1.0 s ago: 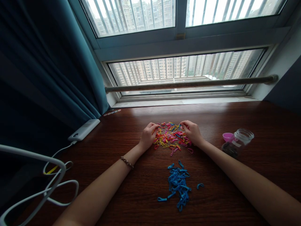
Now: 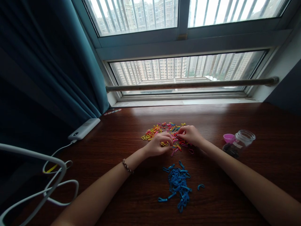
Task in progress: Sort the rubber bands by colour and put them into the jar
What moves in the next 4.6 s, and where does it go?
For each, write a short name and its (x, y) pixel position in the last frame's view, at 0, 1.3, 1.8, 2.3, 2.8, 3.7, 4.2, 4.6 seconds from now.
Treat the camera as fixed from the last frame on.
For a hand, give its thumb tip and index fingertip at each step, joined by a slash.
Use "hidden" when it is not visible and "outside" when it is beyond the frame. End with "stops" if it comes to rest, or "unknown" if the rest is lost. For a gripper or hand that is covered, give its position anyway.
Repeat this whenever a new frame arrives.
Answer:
pile of pink, yellow and orange rubber bands: (167, 132) (167, 132) (167, 132) (173, 136) (173, 136) (170, 133) (171, 136) (171, 137)
blue rubber band: hidden hidden hidden (176, 127) (176, 127) (173, 152) hidden hidden
left hand: (173, 148)/(173, 149) (157, 128)/(159, 127) (174, 145)/(174, 145) (175, 141)/(176, 133) (176, 141)/(174, 130) (173, 139)/(171, 131) (170, 135)/(168, 131) (168, 133)/(167, 131)
right hand: (178, 134)/(179, 135) (182, 153)/(176, 152) (182, 128)/(178, 128) (181, 130)/(177, 131) (184, 129)/(178, 129) (180, 146)/(176, 150) (179, 130)/(173, 129) (179, 129)/(173, 129)

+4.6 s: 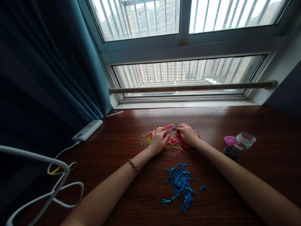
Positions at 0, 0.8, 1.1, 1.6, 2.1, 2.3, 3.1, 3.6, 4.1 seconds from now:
blue rubber band: hidden hidden (162, 129) (188, 174) hidden hidden hidden hidden hidden
blue rubber band: hidden hidden hidden hidden hidden (182, 129) (186, 123) (175, 163) hidden
left hand: (170, 135)/(169, 133) (162, 131)/(165, 129) (162, 130)/(164, 128) (187, 175)/(188, 179) (175, 129)/(174, 129) (178, 132)/(179, 132) (179, 134)/(179, 133) (174, 131)/(172, 128) (171, 129)/(168, 127)
right hand: (180, 131)/(175, 131) (182, 129)/(181, 130) (184, 131)/(181, 133) (184, 131)/(180, 131) (183, 132)/(183, 133) (185, 130)/(183, 130) (187, 124)/(185, 124) (184, 177)/(182, 174) (189, 206)/(183, 191)

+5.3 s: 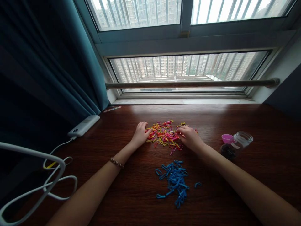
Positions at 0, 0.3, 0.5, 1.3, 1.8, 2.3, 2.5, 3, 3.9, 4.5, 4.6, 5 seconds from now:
black rubber band: hidden hidden hidden (175, 132) (174, 130) (258, 130) (250, 134) (246, 133) hidden hidden hidden hidden
clump of pink and orange rubber bands: hidden hidden hidden hidden hidden hidden hidden hidden hidden (184, 123) (185, 121) (189, 118)
left hand: (152, 128)/(149, 124) (161, 136)/(160, 127) (161, 136)/(160, 129) (165, 140)/(167, 132) (164, 140)/(167, 132) (179, 140)/(182, 132) (217, 151)/(216, 136) (240, 156)/(232, 134) (164, 138)/(163, 129) (150, 127)/(153, 124) (147, 126)/(150, 123) (151, 128)/(152, 124)
right hand: (178, 135)/(175, 136) (176, 136)/(174, 135) (176, 136)/(175, 136) (176, 134)/(174, 133) (175, 131)/(172, 132) (259, 132)/(255, 131) (253, 132)/(254, 133) (254, 132)/(248, 134) (170, 135)/(173, 126) (182, 123)/(179, 122) (184, 120)/(183, 119) (190, 114)/(188, 113)

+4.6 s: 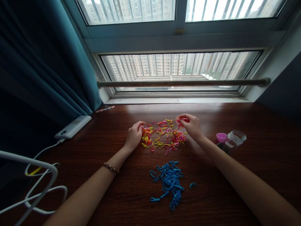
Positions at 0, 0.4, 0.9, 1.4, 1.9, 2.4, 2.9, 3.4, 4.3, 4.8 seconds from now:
clump of yellow and orange rubber bands: hidden hidden hidden hidden hidden hidden hidden hidden (153, 138) (158, 119)
clump of pink and orange rubber bands: hidden hidden hidden hidden hidden hidden hidden hidden (177, 135) (179, 122)
left hand: (141, 127)/(144, 123) (146, 129)/(147, 124) (145, 129)/(146, 128) (145, 125)/(146, 125) (143, 124)/(144, 125) (144, 125)/(146, 126) (145, 126)/(147, 126) (145, 126)/(147, 127) (159, 148)/(161, 133) (160, 122)/(162, 120)
right hand: (179, 120)/(178, 118) (185, 114)/(183, 113) (182, 116)/(181, 118) (173, 126)/(172, 125) (172, 129)/(169, 130) (178, 124)/(176, 124) (177, 125)/(176, 125) (176, 125)/(175, 126) (177, 145)/(175, 129) (176, 127)/(174, 124)

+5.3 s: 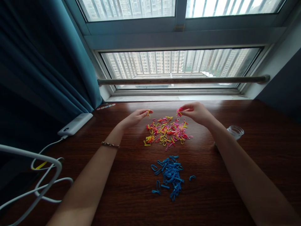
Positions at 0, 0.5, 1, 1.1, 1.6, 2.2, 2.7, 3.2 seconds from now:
clump of pink and orange rubber bands: (180, 112) (180, 118) hidden hidden hidden hidden hidden hidden
clump of yellow and orange rubber bands: hidden hidden hidden hidden (156, 130) (150, 113) hidden hidden
clump of pink and orange rubber bands: hidden hidden hidden hidden (174, 131) (181, 113) (181, 113) hidden
left hand: (150, 113)/(154, 113) (149, 116)/(151, 113) (161, 132)/(165, 121) (157, 140)/(165, 125) (156, 133)/(158, 132) (151, 112)/(153, 112) (147, 119)/(149, 117) (148, 141)/(153, 135)
right hand: (179, 113)/(178, 113) (182, 118)/(177, 117) (165, 130)/(161, 124) (165, 137)/(161, 128) (178, 133)/(175, 133) (184, 111)/(181, 112) (183, 115)/(182, 115) (183, 137)/(179, 132)

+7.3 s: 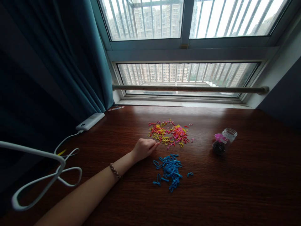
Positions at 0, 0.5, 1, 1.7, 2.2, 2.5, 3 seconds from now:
pile of blue rubber bands: (171, 170) (171, 170) (171, 170) (173, 170) (174, 173) (173, 176) (173, 171)
left hand: (157, 145)/(152, 149) (158, 145)/(152, 150) (163, 161)/(161, 157) (168, 166)/(167, 167) (172, 170)/(173, 165) (173, 171)/(172, 169) (170, 163)/(172, 163)

